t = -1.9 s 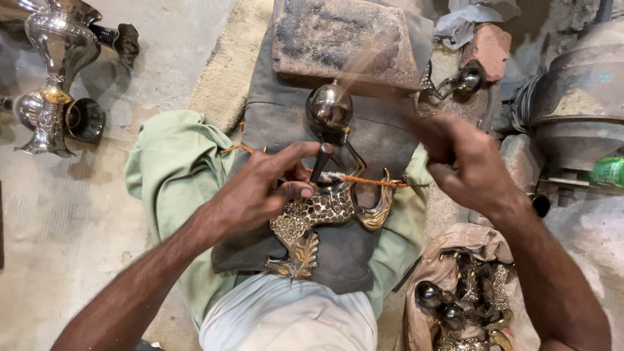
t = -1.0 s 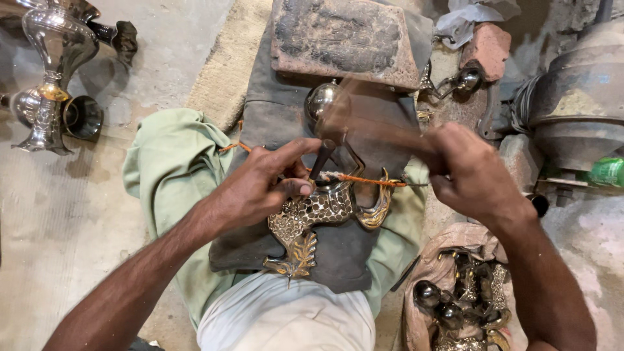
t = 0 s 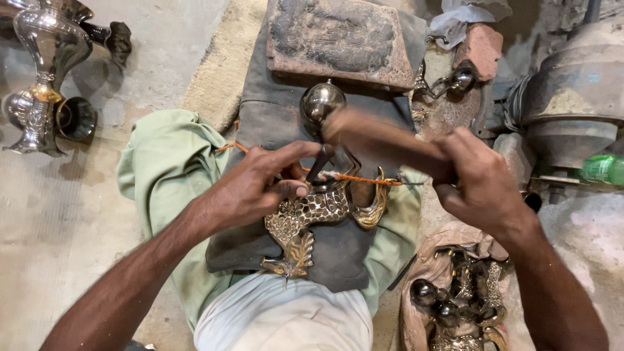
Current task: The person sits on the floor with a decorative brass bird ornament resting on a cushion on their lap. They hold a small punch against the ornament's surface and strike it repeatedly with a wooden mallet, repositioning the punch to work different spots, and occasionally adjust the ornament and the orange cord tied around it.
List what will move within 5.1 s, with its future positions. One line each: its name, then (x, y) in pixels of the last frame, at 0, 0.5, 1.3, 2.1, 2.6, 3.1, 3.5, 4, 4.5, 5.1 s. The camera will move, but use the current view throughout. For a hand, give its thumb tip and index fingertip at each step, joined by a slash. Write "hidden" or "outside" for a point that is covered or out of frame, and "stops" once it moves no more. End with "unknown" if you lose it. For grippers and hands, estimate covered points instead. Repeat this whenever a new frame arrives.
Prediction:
wooden mallet stick: (392, 144) (396, 162) (329, 176) (317, 162) (326, 139) (326, 160) (335, 137) (336, 173) (358, 154) (354, 139)
small dark metal punch: (319, 165) (305, 192) hidden (287, 191) (290, 183) (293, 188) (299, 185) (299, 193) (304, 177) (304, 177)
left hand: (304, 188)/(320, 151) (300, 208)/(303, 174) (291, 206)/(284, 195) (293, 198)/(283, 175) (296, 197)/(285, 168) (289, 197)/(290, 171) (291, 198)/(293, 169) (292, 196)/(297, 181) (284, 190)/(305, 155) (297, 193)/(307, 158)
right hand: (439, 179)/(434, 148) (412, 212)/(439, 171) (405, 183)/(388, 152) (385, 164)/(374, 135) (387, 179)/(378, 138) (403, 181)/(387, 145) (397, 190)/(386, 153) (409, 199)/(392, 158) (398, 183)/(407, 146) (402, 181)/(402, 136)

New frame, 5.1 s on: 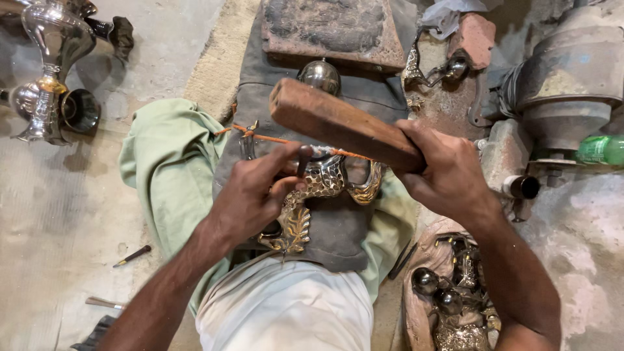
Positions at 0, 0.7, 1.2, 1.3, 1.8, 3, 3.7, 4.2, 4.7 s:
wooden mallet stick: (351, 127) (342, 137) (379, 100) (342, 136) (365, 127) (394, 152) (407, 170) (429, 155) (491, 151)
small dark metal punch: (302, 164) (309, 167) (314, 162) (313, 164) (319, 161) (335, 161) (335, 161) (339, 161) (341, 161)
left hand: (296, 181)/(305, 145) (294, 181)/(301, 163) (300, 180)/(311, 142) (304, 178)/(309, 151) (301, 181)/(313, 143) (315, 176)/(342, 145) (324, 181)/(346, 145) (323, 178)/(349, 147) (328, 182)/(351, 146)
right hand: (400, 166)/(398, 121) (397, 155)/(396, 119) (388, 155)/(403, 125) (401, 157)/(395, 129) (385, 164)/(392, 137) (399, 190)/(417, 152) (434, 203)/(436, 165) (436, 190)/(447, 161) (441, 195)/(450, 181)

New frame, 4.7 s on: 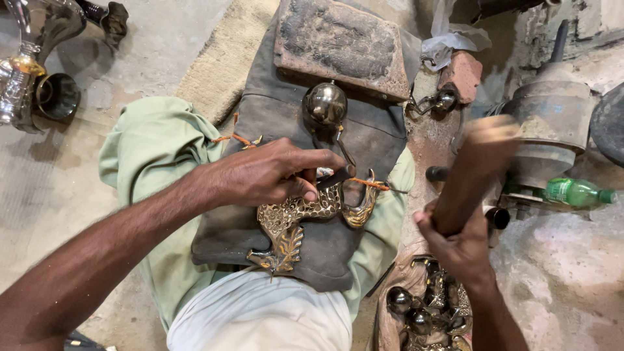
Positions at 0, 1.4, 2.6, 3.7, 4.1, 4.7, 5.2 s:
wooden mallet stick: (471, 180) (402, 204) (441, 205) (442, 205) (429, 209) (401, 217) (401, 243)
small dark metal punch: (334, 178) (339, 182) (348, 182) (347, 183) (347, 185) (347, 187) (357, 207)
left hand: (320, 198)/(345, 164) (322, 204)/(353, 175) (326, 202)/(358, 174) (328, 204)/(360, 174) (325, 203)/(362, 174) (328, 203)/(362, 181) (325, 210)/(374, 199)
right hand: (422, 217)/(431, 204) (403, 235)/(417, 208) (412, 232)/(431, 216) (411, 233)/(432, 222) (404, 243)/(427, 231) (391, 254)/(411, 230) (376, 271)/(398, 253)

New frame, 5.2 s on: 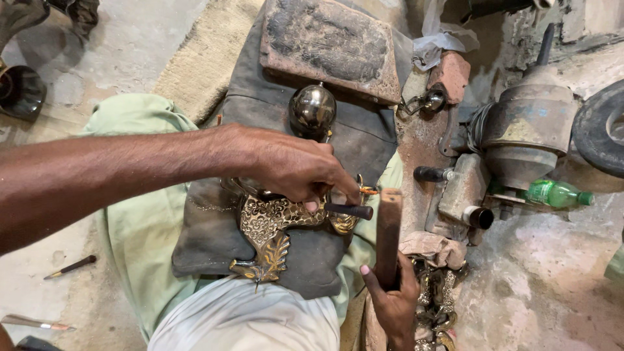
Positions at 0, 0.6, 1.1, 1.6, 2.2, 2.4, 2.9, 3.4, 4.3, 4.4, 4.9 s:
wooden mallet stick: (388, 242) (427, 268) (434, 262) (387, 250) (379, 253) (378, 257) (407, 273) (418, 284) (377, 269) (390, 294) (402, 298)
small dark metal punch: (346, 210) (344, 210) (347, 206) (347, 206) (347, 205) (346, 206) (346, 208) (348, 224) stops
left hand: (314, 214)/(363, 202) (307, 208)/(353, 204) (315, 209)/(362, 201) (316, 201)/(370, 199) (316, 207)/(363, 201) (315, 211)/(366, 202) (317, 214)/(363, 203) (317, 226)/(359, 221) (314, 227)/(349, 219) stops
right hand: (363, 270)/(385, 252) (375, 279)/(393, 267) (378, 278)/(397, 262) (362, 280)/(384, 263) (353, 284)/(374, 265) (351, 284)/(373, 267) (367, 293)/(393, 274) (341, 294)/(366, 272) (341, 300)/(352, 286) (358, 310)/(366, 294) (346, 315)/(358, 291)

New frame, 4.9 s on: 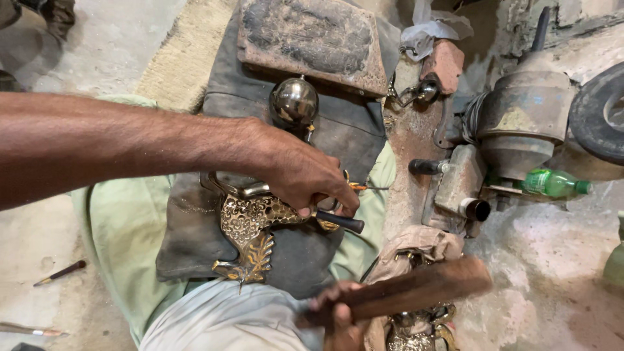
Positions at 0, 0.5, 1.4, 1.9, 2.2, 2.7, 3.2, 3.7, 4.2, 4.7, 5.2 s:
wooden mallet stick: (400, 292) (360, 270) (371, 274) (389, 282) (405, 228) (365, 165) (374, 121) (375, 146) (374, 165) (396, 150) (367, 159)
small dark metal punch: (338, 220) (338, 219) (338, 219) (336, 221) (325, 87) (276, 163) (280, 167) (293, 175) stops
left hand: (306, 223)/(338, 216) (305, 221)/(340, 216) (308, 223)/(345, 216) (303, 221)/(345, 218) (319, 133)/(330, 74) (286, 187)/(274, 143) (280, 189)/(278, 146) (287, 198)/(291, 158) stops
right hand: (343, 311)/(356, 287) (327, 301)/(353, 275) (336, 296)/(350, 280) (330, 306)/(339, 289) (361, 261)/(376, 254) (381, 201)/(392, 170) (430, 165)/(424, 134) (421, 188)/(423, 145) (431, 189)/(429, 167) (437, 189)/(440, 161) (419, 199)/(420, 174)

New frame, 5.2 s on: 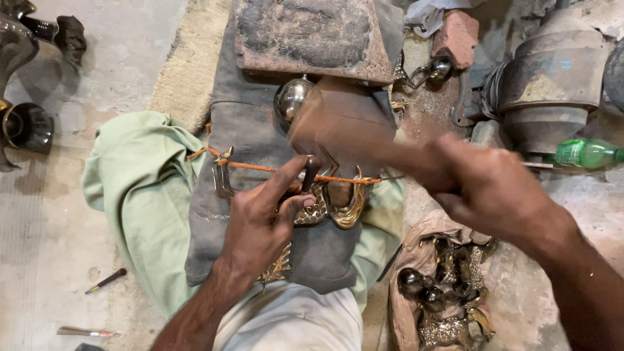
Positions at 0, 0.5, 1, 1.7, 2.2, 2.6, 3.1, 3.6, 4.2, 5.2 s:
wooden mallet stick: (380, 148) (358, 147) (401, 164) (424, 112) (457, 107) (363, 157) (356, 153) (357, 167) (369, 162) (382, 182)
left hand: (305, 197)/(305, 156) (299, 197)/(302, 157) (301, 201)/(302, 157) (292, 190)/(308, 153) (295, 193)/(307, 163) (298, 193)/(304, 171) (287, 195)/(307, 170) (289, 190)/(309, 172) (291, 191)/(312, 168) (296, 194)/(331, 166)
right hand: (439, 185)/(438, 158) (411, 177)/(414, 149) (411, 197)/(432, 151) (442, 177)/(448, 132) (413, 177)/(434, 147) (415, 178)/(425, 148) (415, 191)/(411, 158) (416, 189)/(417, 164) (423, 192)/(420, 164) (400, 215)/(411, 190)

